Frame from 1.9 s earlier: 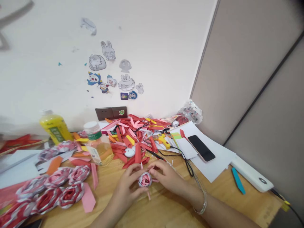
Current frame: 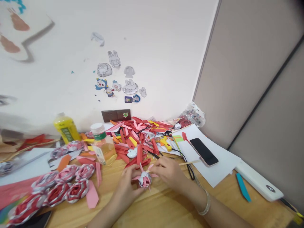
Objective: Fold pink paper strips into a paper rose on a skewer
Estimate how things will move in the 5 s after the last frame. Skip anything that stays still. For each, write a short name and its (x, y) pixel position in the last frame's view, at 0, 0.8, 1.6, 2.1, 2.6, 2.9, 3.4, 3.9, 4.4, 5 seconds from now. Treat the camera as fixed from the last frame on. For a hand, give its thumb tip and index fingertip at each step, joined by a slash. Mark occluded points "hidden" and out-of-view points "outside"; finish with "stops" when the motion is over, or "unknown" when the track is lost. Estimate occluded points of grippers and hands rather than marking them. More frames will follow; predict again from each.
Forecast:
pink and white paper rose: (144, 181) (147, 181) (149, 184) stops
wooden skewer: (177, 165) (177, 171) (176, 172) (176, 173) (176, 174) (176, 173) (173, 172) stops
left hand: (146, 185)/(141, 168) (148, 185)/(150, 179) (145, 185)/(150, 177) stops
right hand: (151, 174)/(149, 173) (151, 173)/(149, 176) (150, 177)/(149, 179) (151, 179)/(152, 180) (152, 179)/(152, 179) (151, 178)/(153, 177) (153, 176)/(154, 179) (150, 177)/(153, 176) (152, 178)/(152, 177) (152, 178)/(155, 178)

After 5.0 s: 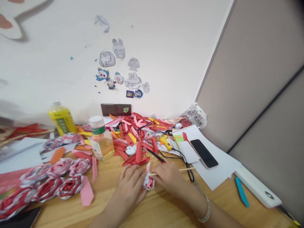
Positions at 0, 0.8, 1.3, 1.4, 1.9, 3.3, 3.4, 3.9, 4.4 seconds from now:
pink and white paper rose: (150, 182) (150, 182) (150, 183) (150, 183) (151, 184) (147, 179) (148, 179) (149, 186) (143, 177)
wooden skewer: (172, 171) (172, 172) (171, 170) (171, 170) (171, 172) (175, 168) (175, 167) (174, 167) (178, 178)
left hand: (146, 183)/(149, 174) (146, 183)/(149, 175) (146, 184)/(149, 175) (146, 184)/(149, 175) (146, 185)/(149, 175) (147, 185)/(147, 166) (148, 188)/(149, 166) (150, 197)/(152, 178) (145, 184)/(144, 172)
right hand: (151, 177)/(154, 177) (152, 177)/(152, 176) (152, 178)/(151, 174) (151, 179)/(151, 174) (153, 178)/(152, 179) (155, 169)/(154, 172) (155, 168)/(154, 170) (156, 167)/(151, 167) (151, 174)/(147, 173)

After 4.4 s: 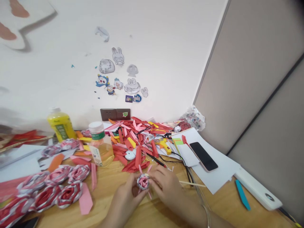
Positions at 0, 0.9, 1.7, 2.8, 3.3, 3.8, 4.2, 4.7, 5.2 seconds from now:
wooden skewer: (179, 182) (180, 188) (180, 188) (174, 183) (174, 183) (175, 183) (174, 181) (176, 175) (178, 173)
left hand: (145, 189)/(144, 178) (144, 191)/(144, 182) (144, 190)/(143, 186) (143, 188)/(143, 182) (142, 187)/(143, 181) (143, 188)/(142, 180) (142, 188)/(143, 180) (143, 186)/(145, 174) (144, 188)/(149, 172)
right hand: (151, 179)/(147, 179) (151, 179)/(150, 182) (150, 180)/(150, 181) (150, 178)/(149, 181) (150, 179)/(151, 181) (150, 179)/(150, 181) (152, 179)/(150, 179) (158, 170)/(154, 168) (151, 178)/(150, 180)

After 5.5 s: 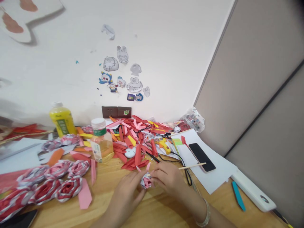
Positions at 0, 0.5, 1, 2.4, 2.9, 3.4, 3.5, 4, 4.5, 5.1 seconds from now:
pink and white paper rose: (147, 181) (147, 182) (148, 184) (150, 185) (149, 185) (150, 187) (150, 187) (149, 184) stops
wooden skewer: (178, 169) (179, 170) (178, 173) (181, 174) (180, 172) (181, 175) (181, 175) (176, 171) (177, 171) (176, 173)
left hand: (144, 186)/(149, 171) (142, 187)/(150, 172) (144, 188)/(152, 174) (145, 189)/(153, 175) (145, 189)/(152, 174) (145, 190)/(154, 177) (145, 190)/(153, 177) (145, 187)/(152, 174) stops

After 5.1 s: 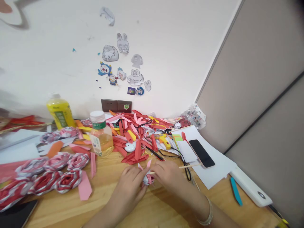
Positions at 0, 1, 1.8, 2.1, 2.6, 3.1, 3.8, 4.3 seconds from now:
pink and white paper rose: (149, 178) (148, 177) (144, 170) (144, 171) (144, 183) (142, 178) stops
wooden skewer: (175, 168) (174, 167) (175, 171) (174, 170) (172, 172) (177, 168) (175, 176) (177, 177)
left hand: (144, 181)/(152, 169) (145, 181)/(152, 168) (144, 177)/(144, 165) (144, 177)/(145, 168) (146, 191)/(149, 170) (146, 184)/(147, 170) (145, 178)/(142, 174) (144, 178)/(143, 173)
right hand: (151, 172)/(152, 171) (152, 172)/(149, 171) (151, 170)/(147, 170) (151, 172)/(147, 169) (151, 180)/(151, 185) (154, 165)/(149, 167) (146, 175)/(144, 179) (148, 175)/(146, 178)

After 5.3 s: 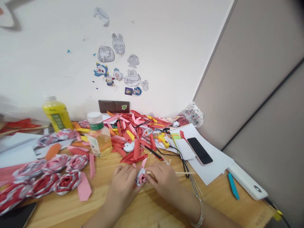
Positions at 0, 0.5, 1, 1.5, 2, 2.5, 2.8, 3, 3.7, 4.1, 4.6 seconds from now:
pink and white paper rose: (141, 177) (141, 178) (141, 178) (140, 172) (153, 175) (152, 181) (142, 174) (140, 174) (143, 177) stops
wooden skewer: (171, 173) (172, 173) (172, 173) (175, 170) (177, 169) (174, 173) (175, 173) (176, 168) (174, 172) (175, 175) (176, 175)
left hand: (143, 175)/(142, 171) (142, 175)/(142, 171) (143, 175)/(141, 173) (144, 176)/(140, 164) (146, 186)/(150, 171) (147, 184)/(156, 173) (144, 180)/(145, 167) (143, 179)/(143, 165) (144, 180)/(146, 169) stops
right hand: (146, 174)/(145, 175) (147, 174)/(147, 177) (146, 174)/(147, 178) (149, 166)/(149, 168) (155, 160)/(156, 166) (154, 165)/(151, 162) (153, 163)/(150, 161) (151, 167)/(145, 167) (149, 171)/(143, 170) (149, 170)/(145, 172) (148, 171)/(145, 172)

